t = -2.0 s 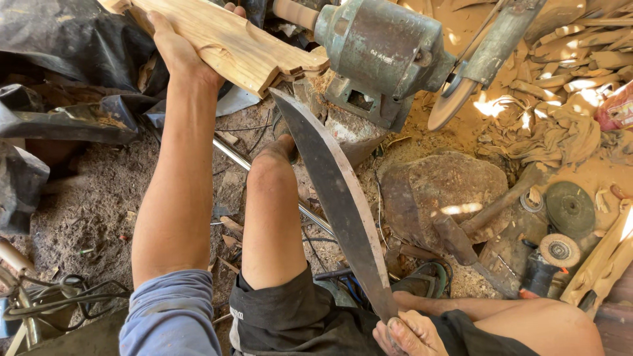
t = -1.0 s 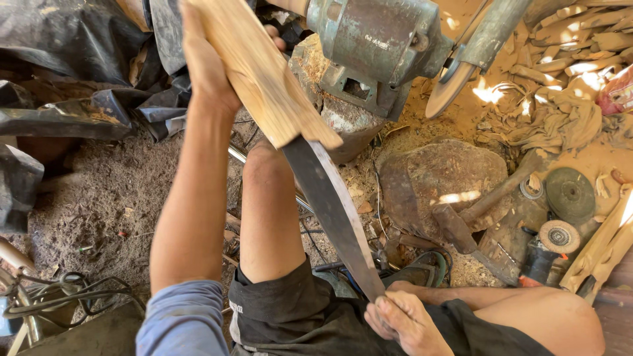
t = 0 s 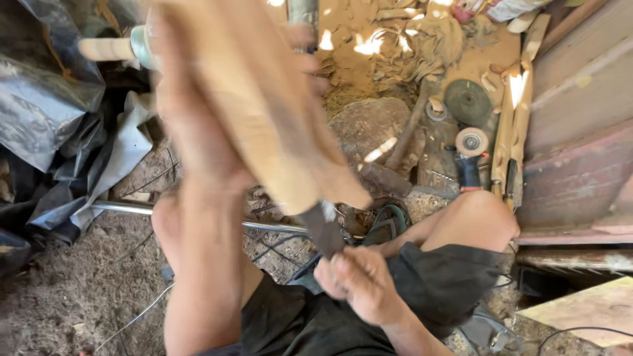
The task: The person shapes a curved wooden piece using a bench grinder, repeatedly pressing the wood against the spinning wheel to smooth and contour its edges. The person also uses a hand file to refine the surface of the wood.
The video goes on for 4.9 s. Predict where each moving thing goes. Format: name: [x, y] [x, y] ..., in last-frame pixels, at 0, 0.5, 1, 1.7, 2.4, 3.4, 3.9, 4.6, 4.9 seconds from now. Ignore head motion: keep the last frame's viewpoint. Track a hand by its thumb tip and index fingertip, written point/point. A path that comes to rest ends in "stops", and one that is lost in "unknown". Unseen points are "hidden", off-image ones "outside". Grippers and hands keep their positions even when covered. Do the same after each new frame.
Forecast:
curved steel machete blade: [322, 227] [462, 227] [430, 167] [438, 179] [399, 171] [355, 189] [457, 193] [462, 122] [511, 99]
carved wooden sheath: [257, 94] [498, 57] [430, 32] [467, 72] [394, 113] [346, 106] [404, 113] [449, 100] [494, 82]
left hand: [162, 51]/[258, 24] [405, 29]/[470, 30] [383, 2]/[436, 29] [409, 77]/[459, 105] [356, 115]/[400, 131] [327, 99]/[359, 115] [385, 126]/[386, 127] [436, 138]/[417, 130] [488, 118]/[471, 105]
right hand: [345, 264]/[349, 290] [423, 240]/[418, 274] [404, 247]/[399, 284] [417, 195]/[406, 221] [385, 191]/[368, 209] [347, 272]/[345, 308] [430, 313]/[426, 344] [422, 209]/[433, 226] [505, 156]/[518, 152]

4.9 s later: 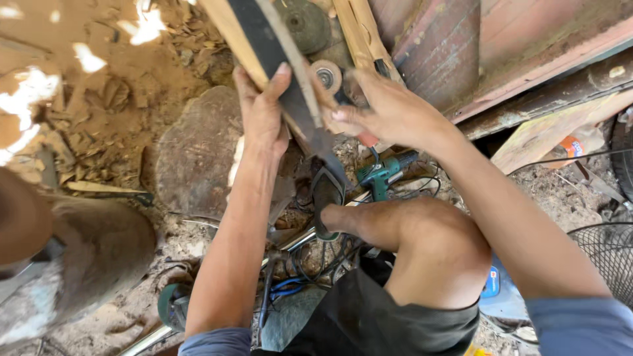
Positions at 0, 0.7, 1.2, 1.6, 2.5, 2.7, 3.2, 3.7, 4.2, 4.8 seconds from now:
curved steel machete blade: [277, 59] [376, 60] [371, 59] [172, 242] stops
carved wooden sheath: [242, 44] [364, 44] [361, 39] [59, 281] stops
curved wooden handle blank: hidden hidden hidden hidden outside outside outside outside [259, 123] [150, 230]
left hand: [288, 70]/[263, 59] [341, 129]/[334, 123] [317, 130]/[319, 133] [285, 67]/[280, 59] [309, 36]/[296, 23] [311, 38]/[297, 23] [315, 49]/[302, 36] [284, 4]/[306, 8] [235, 117]/[250, 106] [160, 279]/[153, 249]
right hand: [336, 111]/[349, 82] [378, 105]/[382, 105] [373, 109]/[390, 106] [331, 45]/[338, 42] outside outside outside [342, 9]/[318, 9] [298, 108]/[278, 118] [160, 222]/[149, 213]

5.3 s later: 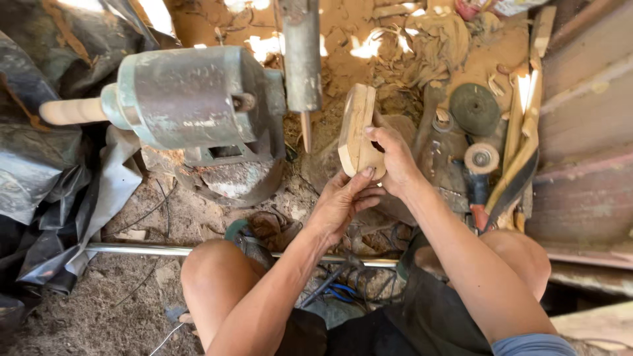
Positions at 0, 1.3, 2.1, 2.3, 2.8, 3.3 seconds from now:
curved wooden handle blank: [359, 133] [339, 135] [341, 136] [340, 142] [337, 141] [340, 129]
left hand: [367, 169]/[373, 168] [351, 154]/[356, 161] [350, 156]/[357, 163] [352, 161]/[359, 166] [349, 157]/[356, 164] [347, 146]/[353, 153]
right hand: [371, 130]/[364, 113] [342, 119]/[345, 98] [341, 122]/[345, 101] [342, 124]/[343, 104] [340, 120]/[342, 101] [346, 110]/[352, 91]

